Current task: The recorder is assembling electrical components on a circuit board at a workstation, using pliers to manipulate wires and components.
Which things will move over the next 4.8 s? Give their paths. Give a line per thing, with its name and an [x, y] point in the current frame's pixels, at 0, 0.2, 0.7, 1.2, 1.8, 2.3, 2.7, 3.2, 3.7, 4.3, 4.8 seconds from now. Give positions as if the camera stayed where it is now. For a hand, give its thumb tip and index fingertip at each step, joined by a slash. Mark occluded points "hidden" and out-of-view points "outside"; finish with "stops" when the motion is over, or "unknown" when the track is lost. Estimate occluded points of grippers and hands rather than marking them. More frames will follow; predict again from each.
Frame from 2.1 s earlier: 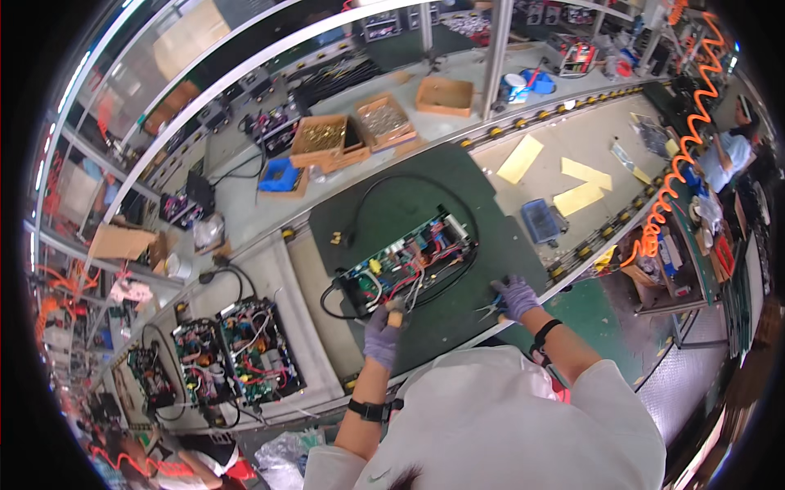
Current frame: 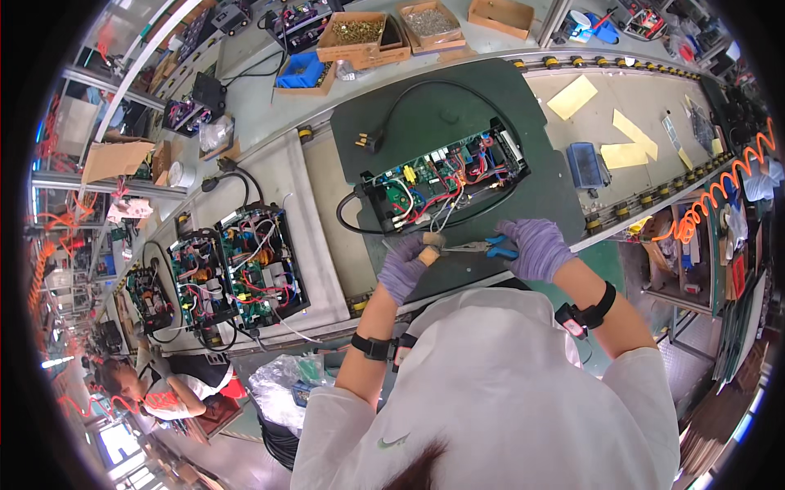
blue-handled needle-nose pliers: [483, 247] [484, 252] [484, 244] [478, 250] [475, 251] [473, 247] [475, 250] [476, 244] [489, 227] [481, 226] [482, 230]
thin grey looped wire: [442, 217] [441, 217] [443, 217] [443, 217] [443, 217] [443, 217] [443, 217] [443, 217] [459, 203] [455, 196] [455, 197]
left hand: [438, 253]/[439, 237] [439, 252]/[441, 239] [433, 242]/[436, 237] [435, 246]/[440, 246] [429, 248]/[442, 252] [424, 246]/[441, 252] [431, 247]/[442, 252] [424, 230]/[440, 236] [444, 217]/[452, 213] [458, 219]/[453, 203] [458, 220]/[452, 202]
right hand: [511, 261]/[503, 229] [505, 272]/[498, 247] [505, 262]/[506, 223] [503, 263]/[498, 227] [494, 267]/[492, 227] [491, 262]/[489, 224] [495, 263]/[489, 231] [499, 258]/[492, 230] [496, 263]/[493, 251] [488, 264]/[481, 251] [479, 258]/[479, 235]

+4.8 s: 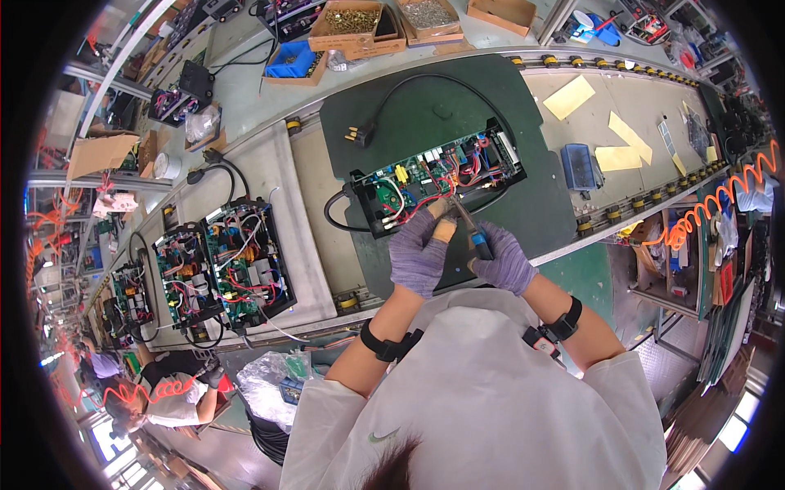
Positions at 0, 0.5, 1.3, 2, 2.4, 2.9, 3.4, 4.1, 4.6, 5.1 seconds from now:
blue-handled needle-nose pliers: [473, 232] [473, 232] [475, 233] [477, 234] [479, 235] [480, 236] [478, 243] [474, 241] [476, 268] [478, 275]
thin grey looped wire: [448, 198] [449, 202] [447, 201] [447, 199] [446, 199] [443, 203] [439, 209] [438, 208] [438, 208] [432, 216]
left hand: [450, 223]/[444, 203] [454, 226]/[448, 207] [451, 225]/[443, 206] [448, 226]/[441, 206] [447, 228]/[441, 211] [445, 229]/[438, 214] [444, 244]/[436, 226] [431, 236]/[428, 222] [433, 243]/[433, 235] [429, 251]/[439, 250]
right hand: [470, 261]/[470, 236] [471, 261]/[473, 231] [473, 264]/[476, 233] [475, 267]/[480, 233] [485, 260]/[488, 237] [486, 258]/[492, 228] [491, 259]/[495, 229] [484, 265]/[484, 237] [496, 302]/[480, 286] [508, 314]/[484, 305]

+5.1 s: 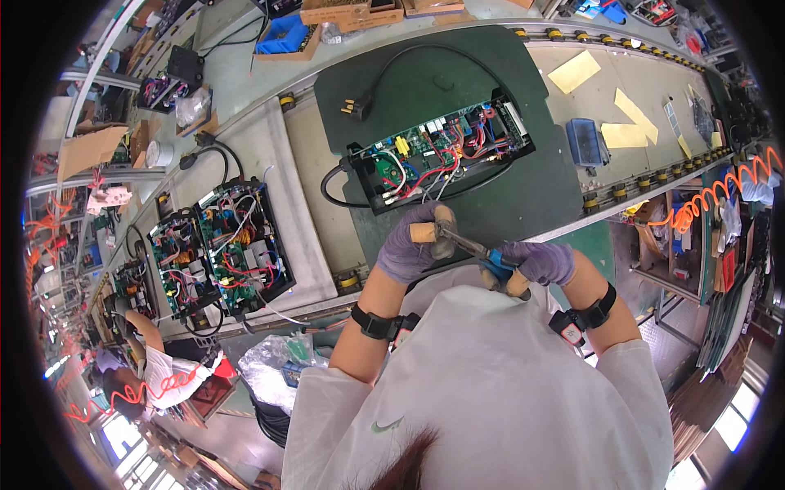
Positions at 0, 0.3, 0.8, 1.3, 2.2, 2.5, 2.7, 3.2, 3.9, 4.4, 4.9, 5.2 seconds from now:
blue-handled needle-nose pliers: [485, 252] [483, 257] [482, 258] [483, 260] [487, 222] [485, 229] [485, 229] [487, 232] [492, 220] [503, 207] [509, 208] [505, 214]
thin grey looped wire: [435, 187] [435, 187] [435, 187] [435, 187] [438, 195] [437, 197] [437, 196] [436, 198] [441, 193] [446, 186] [464, 172] [463, 170]
left hand: [433, 228]/[443, 226] [426, 229]/[438, 234] [428, 226]/[439, 235] [427, 236]/[441, 239] [428, 219]/[432, 207] [434, 221]/[436, 208] [436, 223]/[437, 208] [436, 223]/[441, 212] [442, 208]/[441, 199] [457, 204]/[469, 203] [471, 199]/[471, 174] [478, 200]/[473, 180]
right hand: [516, 294]/[491, 285] [517, 293]/[492, 289] [516, 290]/[490, 290] [512, 290]/[494, 285] [508, 245]/[509, 204] [502, 245]/[502, 206] [504, 245]/[502, 208] [507, 250]/[503, 214] [500, 248]/[500, 219] [508, 250]/[499, 234] [513, 251]/[504, 234] [506, 248]/[500, 234]

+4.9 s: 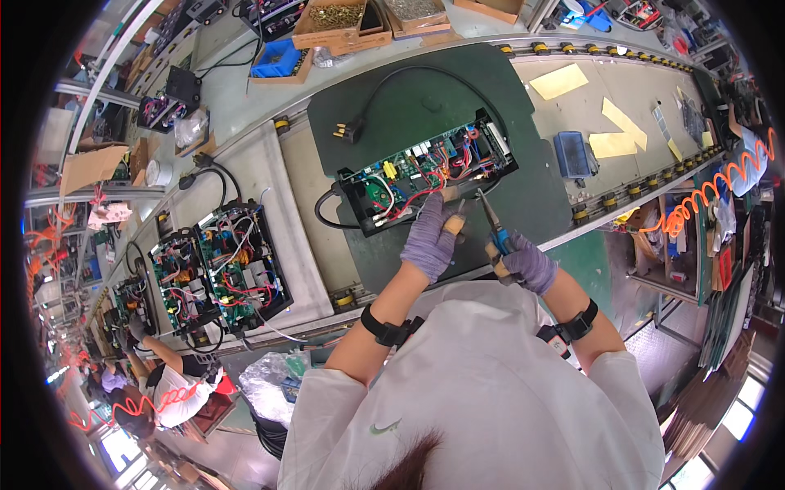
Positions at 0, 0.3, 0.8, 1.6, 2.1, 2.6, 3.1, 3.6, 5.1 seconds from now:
blue-handled needle-nose pliers: [495, 225] [492, 230] [489, 231] [480, 230] [482, 229] [481, 229] [485, 230] [477, 229] [485, 230]
left hand: [458, 218]/[457, 194] [464, 219]/[459, 199] [462, 221]/[458, 196] [453, 216]/[446, 197] [449, 217]/[439, 200] [450, 217]/[446, 203] [451, 218]/[443, 198] [446, 212]/[444, 199] [451, 213]/[450, 202]
right hand: [500, 267]/[491, 250] [493, 264]/[487, 250] [491, 263]/[489, 247] [486, 260]/[494, 233] [492, 255]/[497, 226] [488, 253]/[494, 221] [492, 257]/[496, 228] [483, 254]/[490, 221] [488, 256]/[496, 218]

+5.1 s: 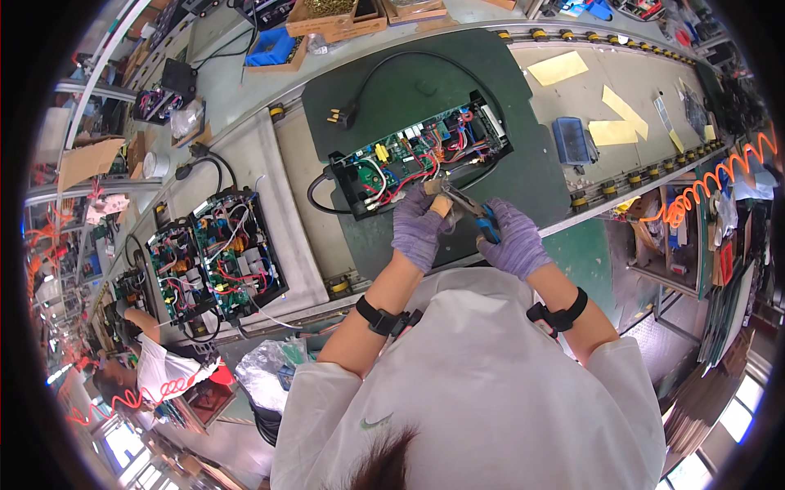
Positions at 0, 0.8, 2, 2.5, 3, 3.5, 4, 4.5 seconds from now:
blue-handled needle-nose pliers: [480, 213] [478, 215] [535, 194] [530, 202] stops
thin grey looped wire: [437, 173] [437, 176] [417, 196] stops
left hand: [445, 196]/[444, 185] [443, 196]/[440, 184] [473, 163]/[478, 150] [479, 153]/[481, 144] [478, 155]/[481, 145] [477, 155]/[480, 146] [478, 157]/[481, 144] [484, 154]/[490, 145]
right hand: [483, 240]/[492, 202] [488, 240]/[491, 212] [526, 210]/[546, 187] [515, 162]/[517, 147] [504, 145]/[500, 133] stops

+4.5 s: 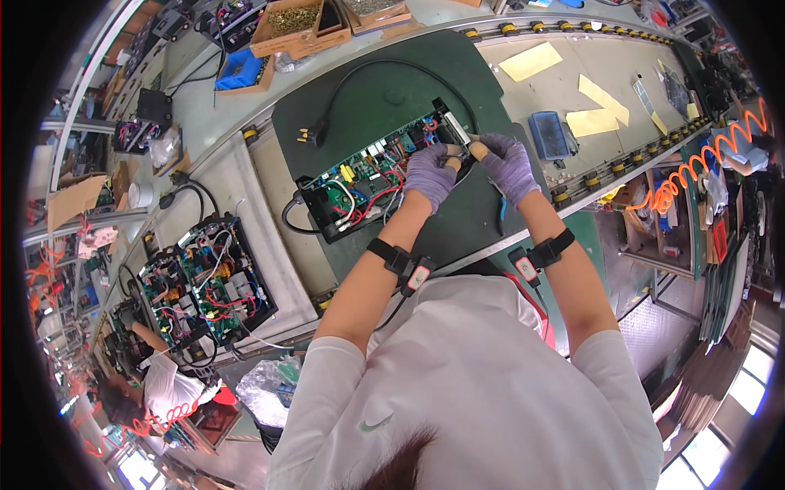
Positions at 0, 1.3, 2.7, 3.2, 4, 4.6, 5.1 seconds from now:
circuit board in black chassis with power cord: [386, 173] [386, 173] [386, 173] [386, 173] [394, 169] [374, 187] [405, 205]
left hand: [456, 160]/[461, 151] [455, 159]/[454, 150] [461, 165]/[457, 157] [456, 161]/[453, 150] [381, 155]/[370, 136] [314, 198]/[309, 191] [387, 247]/[374, 239]
right hand: [475, 149]/[472, 139] [475, 150]/[475, 141] [475, 148]/[475, 142] [477, 149]/[479, 141] [474, 162]/[471, 136] [457, 140]/[451, 123] [473, 116]/[461, 104]

